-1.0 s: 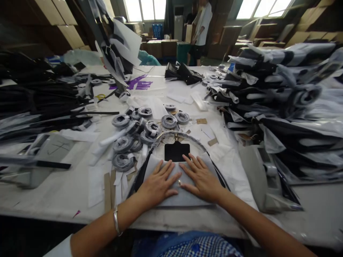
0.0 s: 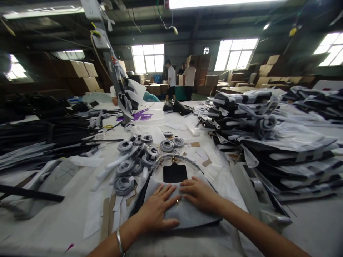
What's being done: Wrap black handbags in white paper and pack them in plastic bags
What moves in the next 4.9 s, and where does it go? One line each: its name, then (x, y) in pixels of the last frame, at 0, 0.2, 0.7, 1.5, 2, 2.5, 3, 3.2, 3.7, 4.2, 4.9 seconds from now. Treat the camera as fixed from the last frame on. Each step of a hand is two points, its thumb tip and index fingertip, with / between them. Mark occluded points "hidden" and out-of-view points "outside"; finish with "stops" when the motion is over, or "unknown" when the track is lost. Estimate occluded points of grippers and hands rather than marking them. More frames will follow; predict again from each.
rectangular white foam pad: (193, 127) (193, 127) (190, 126) (163, 172) (174, 197) (174, 199) (175, 199) (177, 200) (177, 203) (184, 201) (183, 202)
white foam tube: (121, 159) (121, 159) (121, 159) (121, 159) (121, 159) (121, 159) (121, 159) (121, 159) (121, 159) (121, 159) (141, 142)
right hand: (184, 194)/(178, 189) (191, 164)/(187, 162) (187, 133)/(189, 130) (189, 170)/(176, 167) (199, 206)/(181, 200) (198, 211)/(183, 207) (197, 210)/(181, 204) (195, 213)/(180, 207) (194, 216)/(179, 207) (144, 171)/(137, 171) (144, 132)/(146, 129)

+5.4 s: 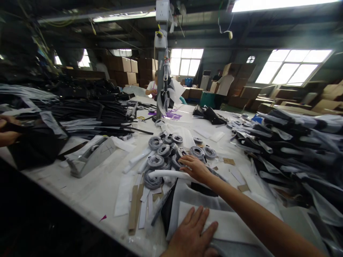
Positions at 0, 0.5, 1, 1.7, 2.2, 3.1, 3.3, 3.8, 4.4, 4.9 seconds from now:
black handbag with gold clasp: (206, 218) (206, 218) (208, 216) (207, 218) (210, 218) (208, 221) (208, 222) (211, 224) (213, 199) (210, 201)
white wrapping paper sheet: (208, 218) (208, 218) (207, 211) (208, 214) (213, 218) (210, 222) (210, 223) (204, 215) (188, 199) (183, 197)
rectangular white foam pad: (214, 223) (213, 223) (208, 217) (206, 213) (204, 219) (202, 219) (202, 220) (196, 209) hidden hidden
white foam tube: (173, 174) (173, 171) outside outside hidden hidden hidden hidden (220, 198) (216, 197)
left hand: outside/(217, 224) (214, 254)/(217, 224) (206, 244)/(216, 223) (201, 248)/(217, 225) (197, 237)/(219, 231) (211, 245)/(231, 239) (210, 245)/(231, 239) (211, 246)/(225, 225) (198, 214)/(209, 192) (197, 214)/(205, 190)
right hand: (181, 168)/(178, 162) (189, 176)/(185, 169) outside outside outside/(241, 244) outside outside outside (244, 253)/(242, 242) outside/(223, 254)

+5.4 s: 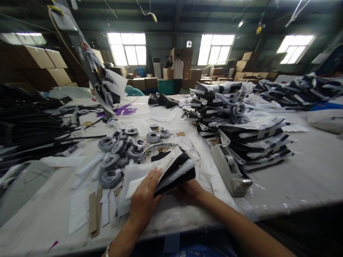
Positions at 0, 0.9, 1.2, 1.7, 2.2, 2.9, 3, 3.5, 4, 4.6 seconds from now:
black handbag with gold clasp: (162, 178) (162, 178) (165, 184) stops
white wrapping paper sheet: (147, 178) (153, 176) (162, 183) (165, 188) (164, 187) (164, 187) (164, 187) (164, 187) (165, 179) (163, 174)
rectangular white foam pad: (150, 177) (155, 178) (164, 189) (170, 193) (166, 195) (194, 137) (201, 136) stops
left hand: (154, 189)/(160, 170) (155, 191)/(166, 174) (166, 198)/(176, 187) (168, 202)/(177, 193) (169, 205)/(178, 194) (168, 205)/(178, 196) (168, 204)/(178, 196) (159, 202)/(162, 182) (148, 192)/(156, 181) (157, 173)/(156, 168)

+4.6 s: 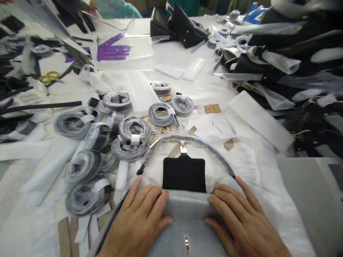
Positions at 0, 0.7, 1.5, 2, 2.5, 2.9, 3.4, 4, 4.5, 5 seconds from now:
black handbag with gold clasp: (185, 225) (185, 225) (185, 225) (185, 225) (185, 225) (185, 220) (183, 231) (186, 236) (187, 235) (187, 231)
white wrapping paper sheet: (186, 228) (186, 230) (186, 242) (186, 242) (186, 242) (186, 242) (186, 242) (187, 255) (188, 254) (188, 250)
left hand: (173, 216)/(168, 195) (173, 204)/(176, 189) outside/(181, 213) outside/(186, 223) outside/(192, 237) outside/(192, 239) outside/(191, 246) outside outside outside
right hand: (210, 215)/(207, 201) (209, 202)/(198, 194) outside/(193, 208) outside/(191, 209) outside/(192, 210) (190, 195)/(187, 174) (191, 227)/(181, 219) (201, 249)/(177, 241) (197, 250)/(180, 246) (187, 247)/(187, 252)

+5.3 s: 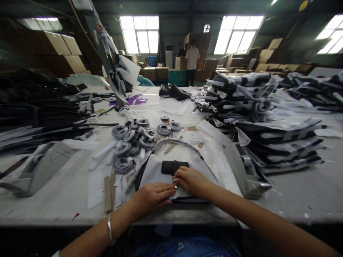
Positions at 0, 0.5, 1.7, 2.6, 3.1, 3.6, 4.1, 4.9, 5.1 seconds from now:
white wrapping paper sheet: (175, 183) (176, 180) (176, 180) (175, 176) (175, 176) (175, 177) (175, 177) (171, 178) (172, 178)
rectangular white foam pad: (214, 133) (214, 133) (214, 133) (214, 133) (214, 133) (214, 133) (211, 129) (177, 174) (171, 175)
left hand: (170, 201)/(177, 192) (172, 197)/(181, 188) (171, 199)/(181, 191) (171, 194)/(183, 187) (172, 195)/(182, 187) (169, 194)/(183, 188) (171, 195)/(182, 188) (176, 197)/(183, 188) (174, 196)/(182, 189)
right hand: (177, 181)/(177, 179) (189, 200)/(184, 179) (192, 154)/(194, 151) (196, 191)/(184, 182) (172, 226)/(164, 213) (218, 166)/(212, 163) (211, 136)/(213, 132) (184, 185)/(174, 179) (184, 188)/(171, 181)

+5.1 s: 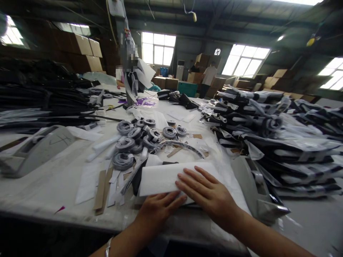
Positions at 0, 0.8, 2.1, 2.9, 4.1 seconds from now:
black handbag with gold clasp: (176, 182) (179, 183) (178, 183) (176, 163) (182, 191)
white wrapping paper sheet: (174, 183) (178, 185) (176, 183) (147, 169) (180, 192)
rectangular white foam pad: (176, 178) (181, 183) (179, 181) hidden (182, 191)
left hand: (176, 204)/(186, 197) (171, 210)/(180, 202) (175, 202)/(188, 186) (163, 175)/(164, 156) (174, 202)/(191, 198)
right hand: (191, 195)/(177, 184) (190, 196)/(176, 187) (202, 226)/(192, 217) (214, 201)/(210, 199) (216, 178)/(208, 173)

